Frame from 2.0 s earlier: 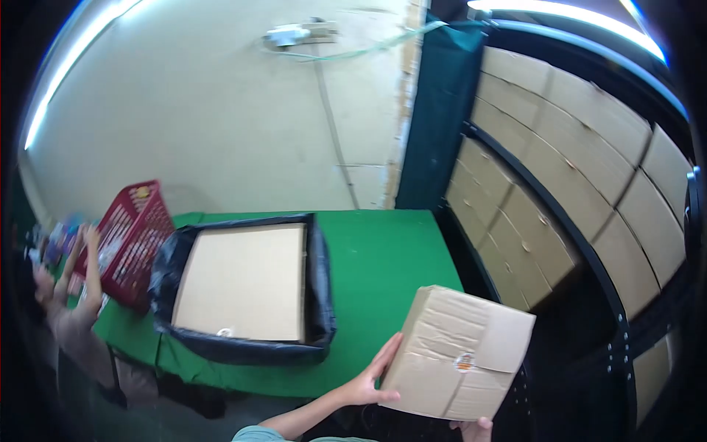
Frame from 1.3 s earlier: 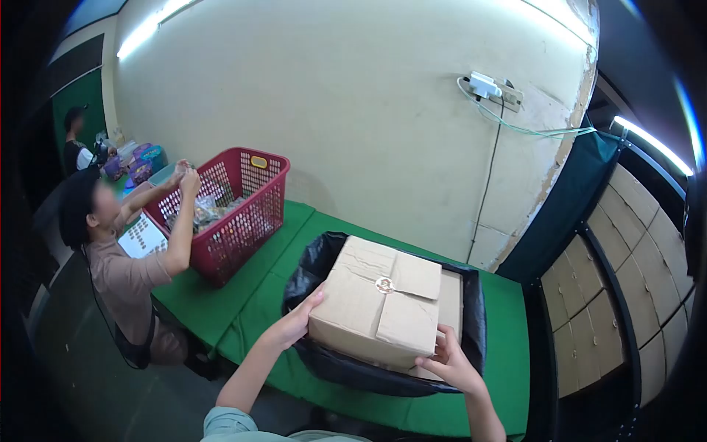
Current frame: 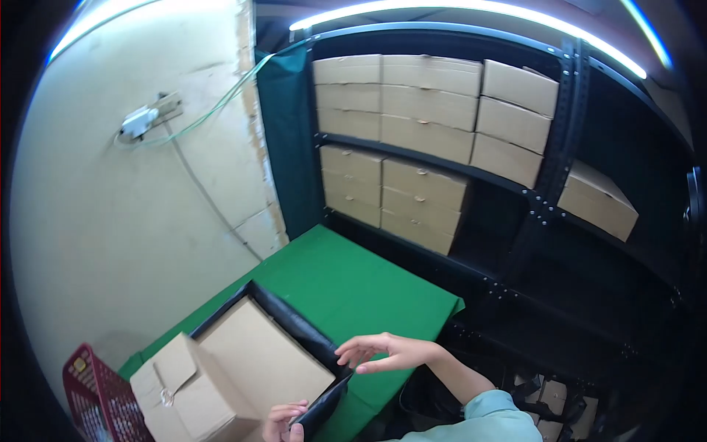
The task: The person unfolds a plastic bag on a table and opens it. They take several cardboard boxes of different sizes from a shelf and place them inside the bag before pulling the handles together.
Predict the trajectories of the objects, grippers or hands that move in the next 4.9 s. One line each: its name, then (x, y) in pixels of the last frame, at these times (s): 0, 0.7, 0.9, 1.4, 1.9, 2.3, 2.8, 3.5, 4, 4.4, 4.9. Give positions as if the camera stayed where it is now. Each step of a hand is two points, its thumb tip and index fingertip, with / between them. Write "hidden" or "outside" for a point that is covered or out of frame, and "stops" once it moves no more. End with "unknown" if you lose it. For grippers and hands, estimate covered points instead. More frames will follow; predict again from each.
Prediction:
small cardboard box with round sticker: (186, 396) (186, 396) (186, 396) (186, 396) (186, 396) (186, 396) (186, 396) (186, 396) (186, 396) (175, 403) (169, 403)
small cardboard box with round sticker: (519, 87) (519, 87) (519, 85) (518, 87) (522, 85) (523, 83) (545, 108) (344, 319) (259, 338) (235, 346) (244, 341)
left hand: (297, 424)/(298, 412) (415, 295)/(417, 293) (410, 291)/(412, 289) (394, 307)/(396, 305) (390, 318)/(393, 315) (394, 325)/(398, 323) (417, 301)/(414, 295) (303, 387)/(311, 364) outside/(150, 437) outside/(150, 433) outside/(149, 431)
right hand: (360, 370)/(340, 354) (539, 117)/(541, 89) (530, 102)/(531, 66) (526, 107)/(526, 69) (528, 92)/(528, 71) (525, 78)/(526, 64) (562, 127)/(560, 103) (443, 272)/(416, 230) (333, 313)/(312, 307) (300, 317)/(288, 310) (318, 315)/(313, 301)

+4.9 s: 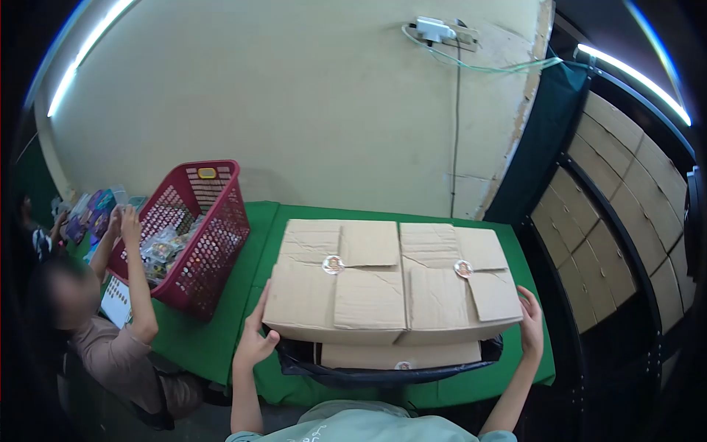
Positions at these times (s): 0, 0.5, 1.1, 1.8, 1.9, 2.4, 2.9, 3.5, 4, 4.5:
black plastic bag: (387, 377) (385, 377) (385, 380) (370, 374) (367, 366) (366, 355) (362, 359) (366, 350) (379, 359) (384, 377)
left hand: (277, 335)/(269, 283) (268, 303)/(268, 300) (278, 323)/(288, 322) (242, 301)/(245, 293) (238, 293)/(243, 282) (236, 248)/(244, 237) (267, 262)/(278, 257) (244, 201)/(257, 202) (235, 240)/(261, 240) (215, 233)/(225, 225)
right hand: (517, 303)/(517, 289) (503, 295)/(500, 287) (486, 322)/(482, 317) (507, 299)/(502, 298) (511, 295)/(505, 295) (531, 260)/(526, 268) (483, 259)/(478, 264) (533, 213)/(526, 217) (549, 229)/(520, 241) (562, 228)/(553, 232)

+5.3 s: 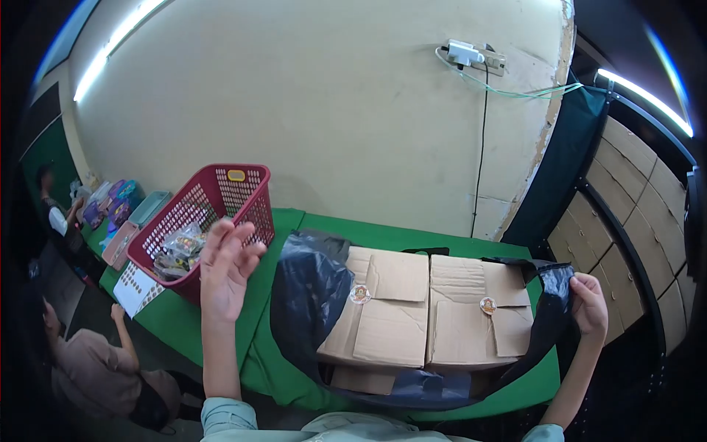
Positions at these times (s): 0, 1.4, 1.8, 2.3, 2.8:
small cardboard box with round sticker: (376, 307) (376, 307) (418, 311) (575, 411) (566, 411)
small cardboard box with round sticker: (479, 312) (479, 312) (524, 339) outside outside
black plastic bag: (409, 392) (401, 387) (452, 397) outside (564, 433)
large flat cardboard box: (370, 381) (370, 381) (496, 394) (591, 379) (572, 429)
left hand: (227, 242)/(234, 222) (291, 240)/(302, 227) (267, 230)/(293, 222) (526, 283)/(552, 291) (591, 350)/(590, 356)
right hand: (573, 279)/(567, 284) (563, 254)/(553, 261) (631, 307)/(624, 308) unknown

